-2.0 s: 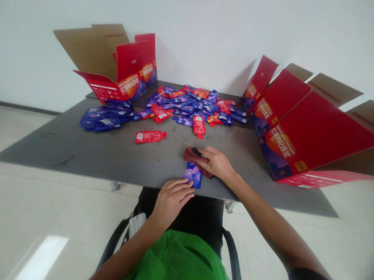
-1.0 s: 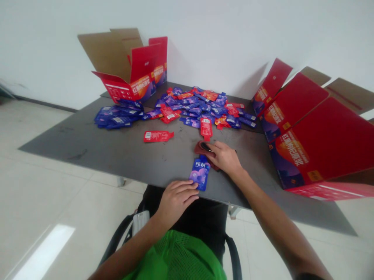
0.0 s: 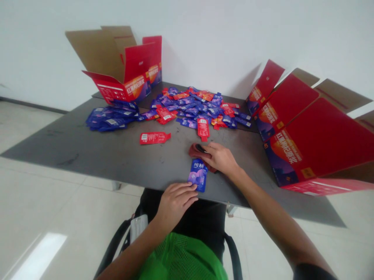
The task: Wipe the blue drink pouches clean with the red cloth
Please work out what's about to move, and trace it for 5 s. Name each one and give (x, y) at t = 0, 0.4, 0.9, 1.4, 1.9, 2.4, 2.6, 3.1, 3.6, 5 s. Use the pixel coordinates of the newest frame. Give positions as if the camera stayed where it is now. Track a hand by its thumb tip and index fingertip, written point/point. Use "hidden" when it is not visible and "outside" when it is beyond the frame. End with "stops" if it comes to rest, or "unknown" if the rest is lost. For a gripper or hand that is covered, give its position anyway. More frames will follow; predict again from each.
dark red cloth: (199, 155) (198, 157) (196, 162) (192, 173) (187, 183) (214, 146) (224, 143) (228, 144) (227, 144) (225, 148)
blue drink pouch: (198, 174) (197, 176) (198, 178) (198, 184) (200, 166) (200, 174) (202, 174) (199, 176) (176, 165) (129, 98)
left hand: (198, 198)/(199, 195) (197, 198)/(199, 196) (197, 197)/(198, 195) (197, 197)/(198, 195) (196, 196)/(197, 194) (199, 193)/(202, 188) (204, 172)/(201, 163) (206, 170)/(200, 156) (176, 143)/(171, 149) (125, 85)/(122, 86)
right hand: (200, 159)/(198, 150) (199, 162)/(198, 154) (199, 164)/(197, 155) (196, 176)/(193, 166) (194, 183)/(190, 172) (217, 146)/(216, 139) (225, 144)/(225, 139) (228, 143)/(228, 138) (227, 144)/(228, 140) (224, 146)/(225, 144)

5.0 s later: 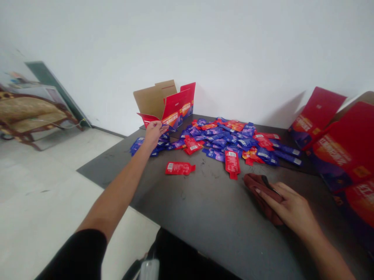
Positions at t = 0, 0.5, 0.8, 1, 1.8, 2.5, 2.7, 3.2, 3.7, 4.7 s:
dark red cloth: (262, 194) (261, 196) (259, 199) (260, 199) (259, 199) (259, 200) (261, 200) (262, 200) (264, 198) (243, 196)
blue drink pouch: (214, 155) (214, 155) (214, 155) (214, 155) (214, 155) (214, 155) (218, 157) (218, 155) (215, 202) (220, 218)
left hand: (162, 122)/(160, 123) (172, 124)/(172, 125) (171, 129)/(172, 131) (168, 129)/(168, 132) (169, 134)/(166, 134) (212, 160)/(214, 157) (221, 162)/(222, 155) (216, 159)/(214, 157) (216, 199)/(216, 186) (217, 265)/(221, 251)
right hand: (261, 192)/(261, 188) (260, 193)/(259, 188) (258, 195)/(256, 188) (258, 194)/(256, 190) (257, 196)/(254, 187) (257, 197)/(253, 191) (257, 197)/(253, 190) (259, 197)/(254, 191) (261, 196)/(261, 194) (243, 200)/(242, 193)

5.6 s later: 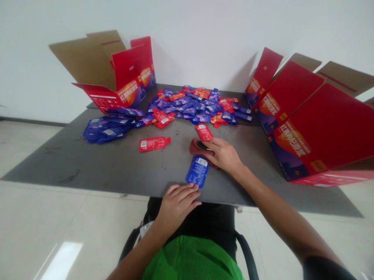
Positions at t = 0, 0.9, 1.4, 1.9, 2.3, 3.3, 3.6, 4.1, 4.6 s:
dark red cloth: (200, 151) (198, 154) (195, 163) (187, 174) (196, 159) (188, 180) (199, 156) (199, 158) (202, 151)
blue drink pouch: (198, 172) (197, 173) (196, 179) (199, 161) (196, 176) (201, 163) (197, 174) (197, 176) (198, 172)
right hand: (201, 157)/(199, 148) (199, 162)/(197, 153) (199, 168)/(196, 158) (194, 176)/(191, 165) (199, 164)/(197, 154) (194, 178)/(190, 168) (200, 164)/(198, 153) (202, 164)/(199, 154) (203, 154)/(201, 145)

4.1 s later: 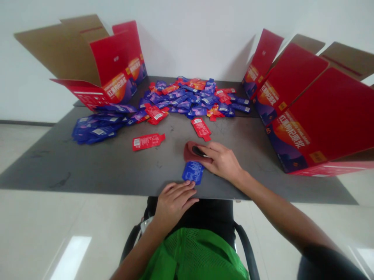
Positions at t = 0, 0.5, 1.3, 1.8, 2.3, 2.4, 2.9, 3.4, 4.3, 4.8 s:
dark red cloth: (195, 154) (197, 146) (211, 134) (222, 133) (222, 134) (222, 133) (220, 136) (219, 138) (217, 141) (217, 142)
blue drink pouch: (193, 172) (194, 168) (195, 167) (198, 163) (183, 152) (153, 127) (111, 101) (116, 108) hidden hidden
left hand: (198, 198)/(197, 192) (197, 198)/(197, 191) (197, 188)/(196, 179) (196, 175)/(192, 163) (176, 155)/(174, 151) (146, 132)/(147, 125) (104, 102)/(114, 98) (113, 108)/(119, 105) (149, 113)/(147, 112) (145, 116)/(140, 112)
right hand: (197, 160)/(195, 149) (199, 149)/(197, 140) (212, 137)/(212, 128) (223, 133)/(223, 127) (223, 134)/(222, 127) (223, 134)/(221, 126) (221, 136)/(219, 130) (219, 136)/(217, 129) (217, 139)/(213, 132) (217, 140)/(211, 134)

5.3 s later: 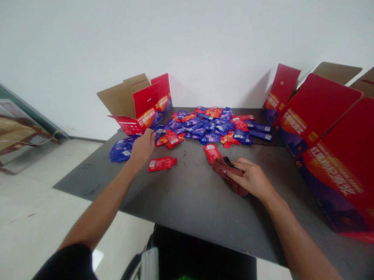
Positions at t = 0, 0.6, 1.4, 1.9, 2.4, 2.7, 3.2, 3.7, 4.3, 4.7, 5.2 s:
dark red cloth: (228, 173) (230, 173) (218, 176) (199, 183) (193, 190) (205, 180) (203, 179) (194, 192) (186, 210) (187, 210) (191, 203)
blue drink pouch: (153, 137) (201, 197) (203, 203) (200, 205) (197, 208) (200, 200) (201, 201) (197, 209) (206, 193) (206, 193) (205, 190)
left hand: (154, 134)/(153, 134) (199, 186)/(200, 174) (196, 238)/(201, 226) (195, 240)/(200, 230) stops
right hand: (227, 171)/(224, 165) (228, 170)/(225, 165) (217, 178)/(217, 168) (200, 188)/(201, 176) (197, 195)/(196, 182) (205, 185)/(204, 174) (203, 185)/(203, 174) (197, 198)/(196, 184) (191, 212)/(190, 199) (192, 211)/(189, 197) (194, 207)/(193, 194)

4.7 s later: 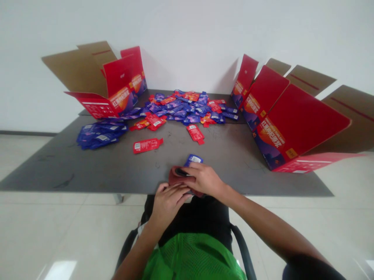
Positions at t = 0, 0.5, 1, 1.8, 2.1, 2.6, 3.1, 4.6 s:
dark red cloth: (179, 177) (182, 172) (178, 177) (190, 160) (211, 146) (219, 150) (221, 150) (188, 173)
blue drink pouch: (193, 163) (192, 160) (193, 163) (188, 173) (191, 169) (192, 169) (187, 172) (194, 165)
left hand: (189, 194)/(191, 190) (189, 194)/(191, 190) (189, 193)/(190, 190) (189, 194)/(191, 191) (192, 195)/(193, 186) (197, 196)/(194, 175) (184, 176)/(181, 180) (196, 196)/(197, 188)
right hand: (184, 177)/(180, 167) (185, 174)/(182, 165) (183, 179)/(180, 169) (190, 162)/(189, 153) (212, 147)/(212, 140) (219, 149)/(219, 144) (221, 148)/(221, 146) (192, 172)/(189, 164)

